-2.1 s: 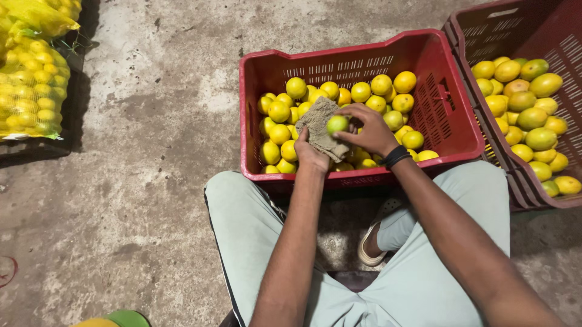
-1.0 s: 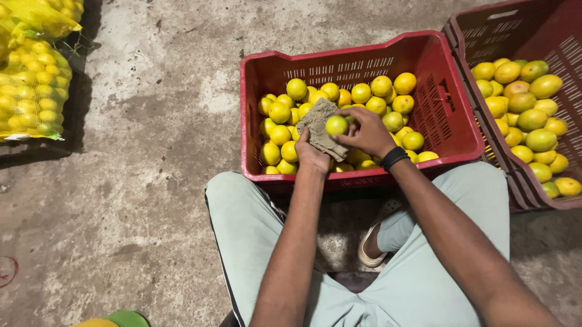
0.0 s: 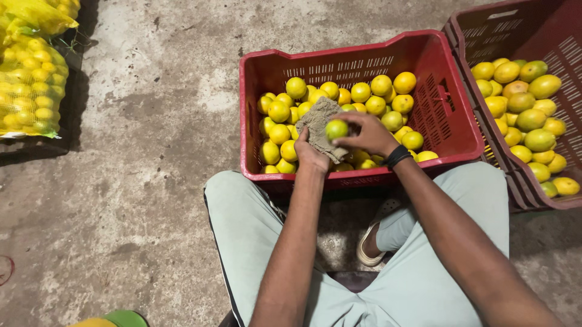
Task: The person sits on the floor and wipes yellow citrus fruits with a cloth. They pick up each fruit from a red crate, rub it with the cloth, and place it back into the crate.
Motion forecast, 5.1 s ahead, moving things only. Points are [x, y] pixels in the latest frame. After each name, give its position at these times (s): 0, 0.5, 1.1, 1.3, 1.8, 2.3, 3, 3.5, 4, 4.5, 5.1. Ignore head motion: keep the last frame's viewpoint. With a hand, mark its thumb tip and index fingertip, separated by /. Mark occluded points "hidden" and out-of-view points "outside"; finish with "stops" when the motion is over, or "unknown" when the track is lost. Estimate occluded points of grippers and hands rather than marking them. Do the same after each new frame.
right hand: [336, 144]/[332, 120] [338, 147]/[329, 126] [333, 145]/[333, 118] [339, 137]/[341, 104] [338, 143]/[336, 115] [341, 134]/[337, 111] [333, 149]/[330, 124] [335, 146]/[333, 122] [332, 148]/[331, 122] [337, 137]/[339, 111] [332, 151]/[326, 127]

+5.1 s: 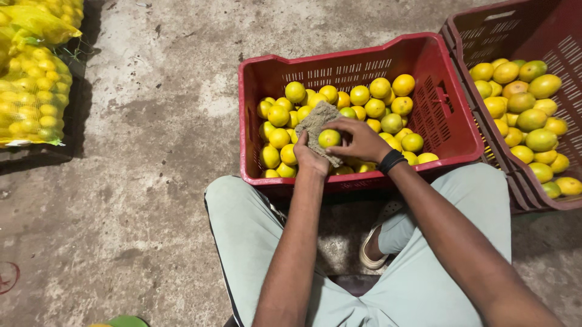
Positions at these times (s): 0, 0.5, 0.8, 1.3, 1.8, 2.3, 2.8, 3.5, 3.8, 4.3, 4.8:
green-yellow citrus fruit: [329, 140] [334, 126] [329, 138] [331, 132] [496, 89] [512, 115] stops
large yellow citrus fruit: hidden hidden hidden hidden hidden hidden hidden [384, 93] [331, 130] [336, 123] [338, 121]
left hand: [304, 131]/[318, 123] [304, 130]/[317, 120] [304, 132]/[318, 125] [304, 129]/[320, 120] [305, 131]/[320, 122] [298, 131]/[311, 119] [286, 134]/[299, 120] [300, 128]/[315, 116] [305, 128]/[320, 118] [305, 126]/[321, 117] [305, 129]/[321, 122]
right hand: [329, 153]/[323, 130] [331, 141]/[333, 114] [328, 152]/[322, 127] [330, 145]/[328, 119] [431, 73]/[410, 69] [355, 171]/[360, 153] [366, 175]/[371, 167] [373, 108]/[396, 90] [338, 144]/[335, 115] [340, 130]/[336, 110] [340, 130]/[337, 111]

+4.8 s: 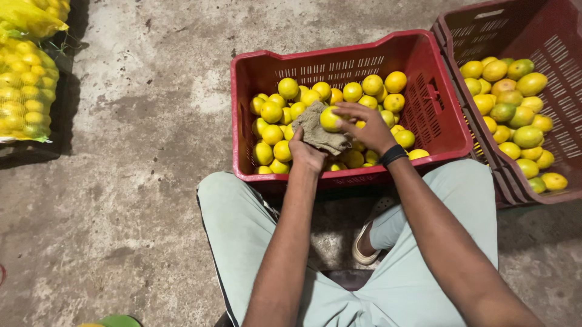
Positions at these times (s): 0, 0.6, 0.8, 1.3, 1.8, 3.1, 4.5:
large yellow citrus fruit: [333, 119] [329, 119] [331, 122] [326, 125] [331, 130] [336, 120] [325, 127]
right hand: [335, 127]/[332, 108] [336, 126]/[335, 104] [332, 138]/[334, 112] [331, 140]/[331, 112] [329, 144]/[326, 117] [331, 138]/[332, 108] [328, 134]/[326, 109]

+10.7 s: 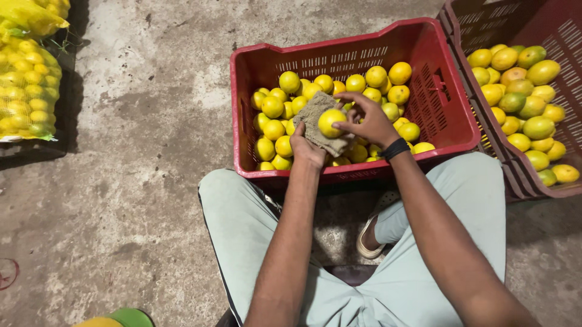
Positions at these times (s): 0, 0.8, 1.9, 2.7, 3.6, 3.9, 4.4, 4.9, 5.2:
right hand: [333, 130]/[333, 104] [333, 131]/[333, 102] [328, 139]/[326, 111] [333, 130]/[332, 104] [329, 141]/[324, 114] [332, 128]/[333, 100] [331, 137]/[329, 106] [330, 137]/[326, 111] [333, 135]/[329, 104]

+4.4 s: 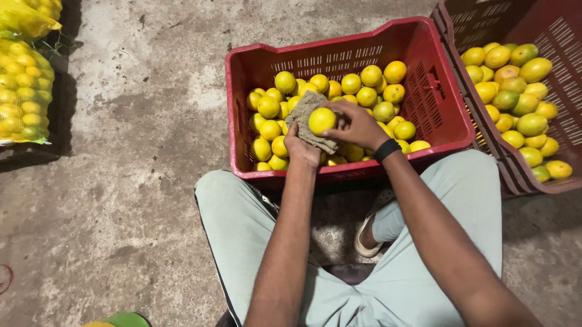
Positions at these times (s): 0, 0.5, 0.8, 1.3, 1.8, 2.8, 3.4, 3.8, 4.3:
grey-beige cloth: [311, 122] [313, 121] [313, 121] [314, 125] [316, 123] [291, 120] [285, 117] [309, 124] [306, 122]
large yellow citrus fruit: [322, 122] [326, 126] [326, 123] [330, 122] [335, 119] [492, 81] hidden hidden hidden
golden-yellow citrus fruit: hidden hidden hidden hidden hidden hidden hidden [361, 96] [311, 136]
left hand: [294, 122]/[310, 111] [297, 120]/[311, 109] [296, 121]/[311, 111] [297, 122]/[312, 113] [297, 121]/[313, 113] [272, 124]/[280, 114] [269, 123]/[276, 111] [284, 124]/[297, 113] [292, 125]/[312, 120]
right hand: [328, 137]/[326, 106] [328, 138]/[324, 111] [330, 136]/[326, 105] [329, 132]/[328, 105] [333, 125]/[336, 102] [332, 143]/[335, 118] [323, 166]/[326, 142] [349, 103]/[355, 89] [312, 146]/[307, 124]

